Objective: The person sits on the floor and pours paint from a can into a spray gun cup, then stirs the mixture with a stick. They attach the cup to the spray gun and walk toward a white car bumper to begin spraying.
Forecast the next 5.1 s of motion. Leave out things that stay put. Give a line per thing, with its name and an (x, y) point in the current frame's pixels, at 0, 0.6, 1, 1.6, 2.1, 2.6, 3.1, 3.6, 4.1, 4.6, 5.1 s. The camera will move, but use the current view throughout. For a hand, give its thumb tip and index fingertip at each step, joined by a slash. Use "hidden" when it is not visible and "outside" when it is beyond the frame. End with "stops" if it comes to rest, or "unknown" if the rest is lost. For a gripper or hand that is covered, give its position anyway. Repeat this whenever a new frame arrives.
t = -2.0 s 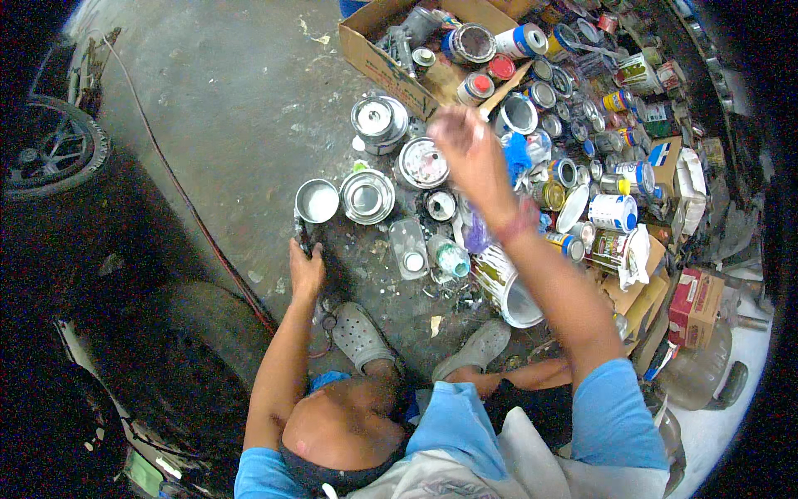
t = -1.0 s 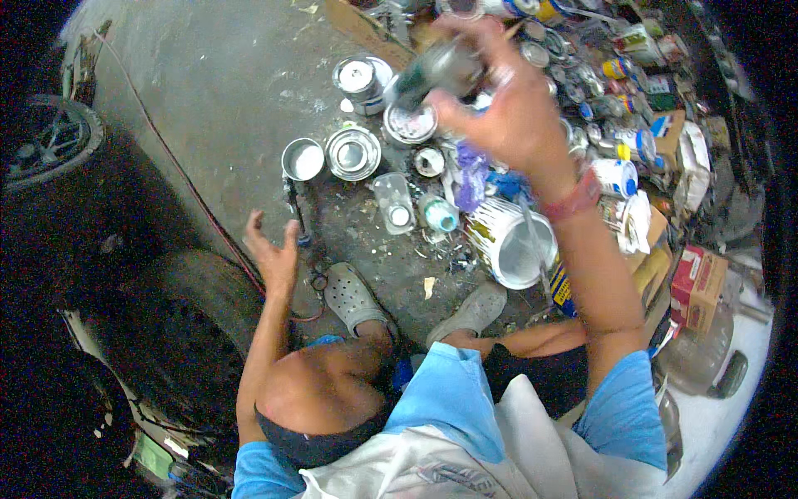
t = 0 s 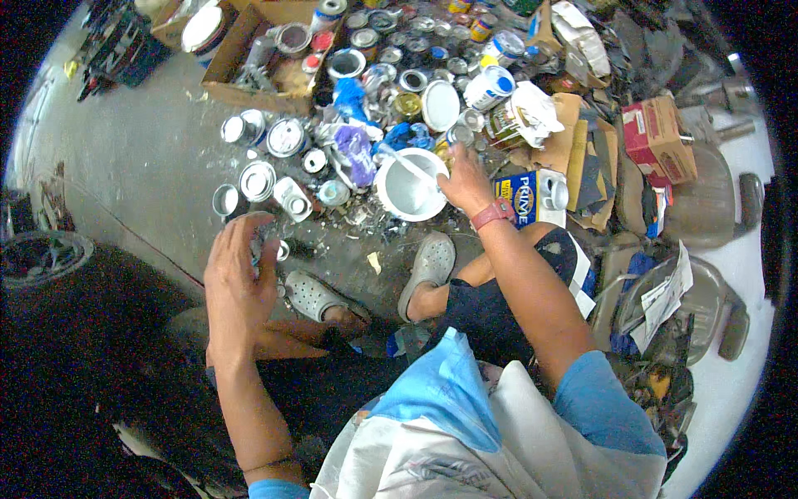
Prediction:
small dark green metal can: (266, 251) (278, 250) (285, 250) stops
flat metal stirring stick: (410, 166) (489, 65) (528, 78) (483, 57) (449, 52) (375, 63) (409, 59) (392, 46) (375, 103) (386, 48) (561, 41)
small white wiping rag: hidden hidden hidden (467, 98) (428, 74) (385, 86) (274, 41) (369, 79) (287, 67) (366, 82) (402, 71)
left hand: (266, 245)/(261, 222) (410, 209)/(408, 189) (456, 191)/(455, 170) (462, 91)/(457, 83) (423, 71)/(425, 68) (375, 80)/(369, 74) (274, 35)/(258, 33) (373, 76)/(364, 69) (286, 63)/(283, 63) (358, 80)/(352, 74) (402, 76)/(399, 70)
right hand: (441, 173)/(454, 153) (516, 111)/(525, 104) (536, 107)/(541, 108) (517, 115)/(517, 117) (454, 109)/(446, 102) (400, 123)/(395, 117) (423, 120)/(415, 124) (400, 95)/(383, 117) (393, 144)/(386, 169) (393, 106)/(385, 130) (564, 97)/(537, 87)

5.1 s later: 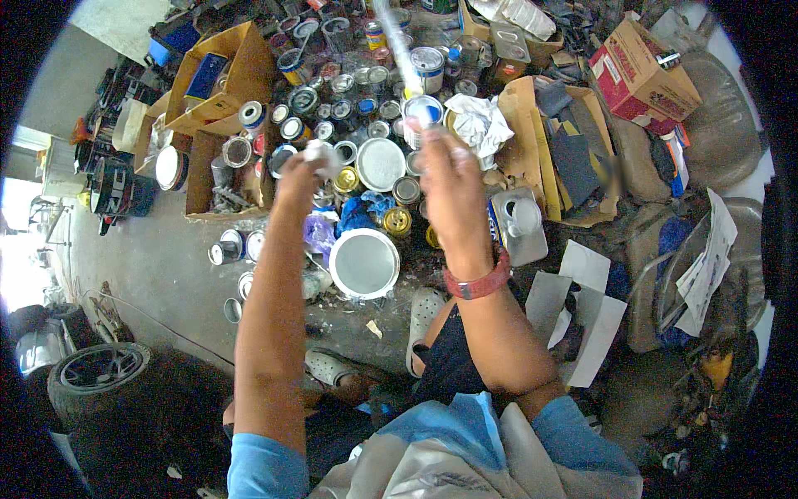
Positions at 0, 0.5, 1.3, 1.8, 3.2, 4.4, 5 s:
spray gun with metal cup: (233, 312) (233, 312) (257, 310) (260, 304) (236, 314) (236, 314) (251, 312)
small dark green metal can: (293, 336) (293, 336) (293, 336) (293, 336) (255, 367) (292, 309) (280, 315)
flat metal stirring stick: (403, 60) (438, 87) (376, 155) (300, 322) (249, 381) (314, 303) (304, 312)
small white wiping rag: (320, 156) (468, 157) hidden hidden hidden hidden hidden
small white can cap: (285, 339) (285, 339) (285, 339) (285, 339) (242, 372) hidden hidden
left hand: (321, 162)/(320, 155) (412, 168)/(389, 146) (266, 319)/(261, 323) (267, 319)/(264, 319) (249, 381)/(238, 365) (257, 254)/(247, 255) (269, 328)/(268, 329)
right hand: (430, 134)/(404, 135) (456, 124)/(452, 99) (389, 120)/(396, 126) (291, 268)/(295, 290) (260, 382)/(248, 354) (292, 327)/(289, 294) (285, 331)/(275, 299)

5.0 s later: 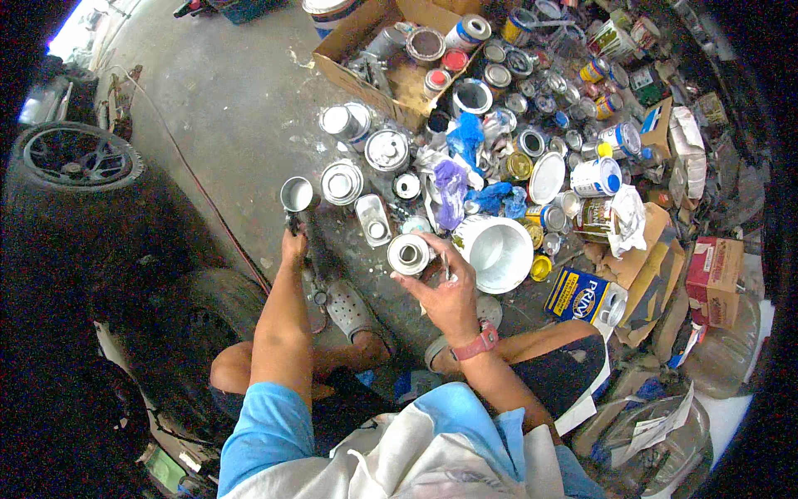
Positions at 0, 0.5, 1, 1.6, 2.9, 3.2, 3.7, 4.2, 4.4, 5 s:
spray gun with metal cup: (295, 197) (321, 168) (399, 179) (401, 190) (364, 165) (343, 150) (354, 154) (340, 149) (343, 150) (346, 158)
small dark green metal can: (413, 256) (404, 171) (458, 173) (460, 190) (433, 195) (406, 283) (405, 265) (375, 228) (375, 228) (410, 262)
flat metal stirring stick: (446, 272) (518, 248) (625, 206) (634, 211) (491, 258) hidden hidden hidden hidden hidden
left hand: (301, 225)/(295, 224) (306, 212)/(297, 206) (352, 219)/(341, 202) (347, 227)/(335, 202) (322, 211)/(315, 200) (309, 203)/(301, 192) (313, 203)/(304, 198) (314, 189)/(305, 178) stops
right hand: (399, 274)/(419, 233) (399, 208)/(392, 139) (468, 209)/(453, 155) (479, 208)/(450, 166) (414, 216)/(437, 170) (397, 294)/(411, 265) (387, 274)/(407, 247) (371, 221)/(399, 206) (373, 218)/(401, 200) (400, 274)/(425, 248)

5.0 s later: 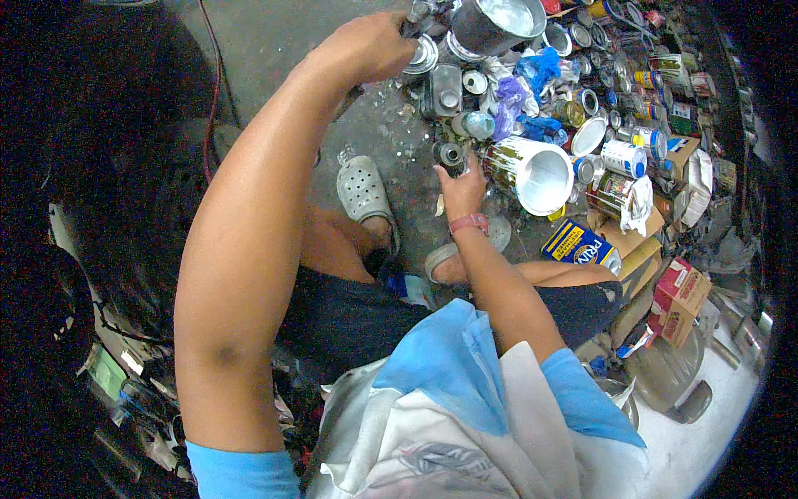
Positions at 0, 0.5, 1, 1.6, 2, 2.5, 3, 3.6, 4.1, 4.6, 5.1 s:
spray gun with metal cup: (494, 22) (493, 27) (488, 27) (509, 68) (523, 77) stops
small dark green metal can: (450, 157) (436, 145) stops
flat metal stirring stick: hidden hidden hidden (711, 150) (649, 91) (627, 86) (615, 65) (612, 65) (611, 70) stops
left hand: (415, 42)/(398, 31) (411, 49)/(396, 36) (414, 53)/(396, 44) (436, 83)/(423, 67) (448, 92)/(433, 70) (437, 92)/(426, 79) (445, 89)/(434, 71) stops
right hand: (436, 166)/(467, 149) (424, 153)/(447, 135) (467, 158)/(463, 162) (730, 138)/(710, 129) (634, 92)/(647, 95) (609, 76)/(634, 81) (597, 70)/(622, 90) (602, 77)/(617, 74) (602, 81)/(609, 64) (603, 89)/(608, 78) (603, 86)/(610, 72)

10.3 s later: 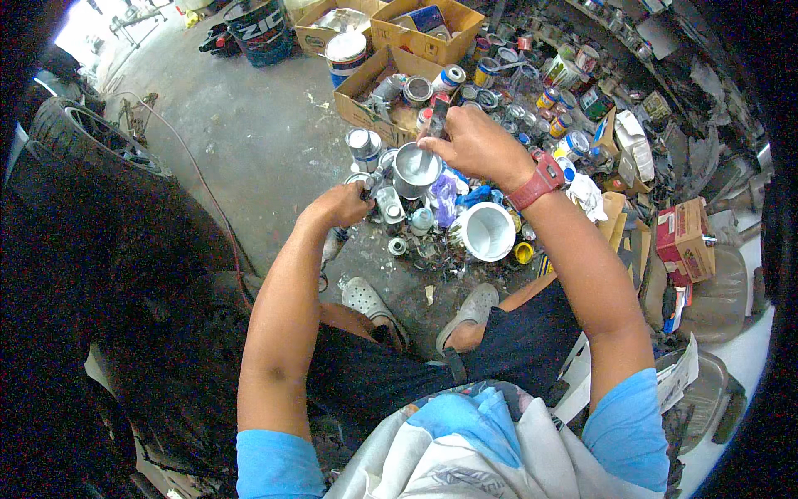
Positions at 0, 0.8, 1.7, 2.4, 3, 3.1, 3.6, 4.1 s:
right hand: (426, 144)/(437, 137) (415, 149)/(422, 142) (423, 144)/(441, 140) (411, 143)/(425, 131) (408, 148)/(425, 137) (413, 142)/(433, 129) (416, 143)/(433, 134) (409, 147)/(422, 136)

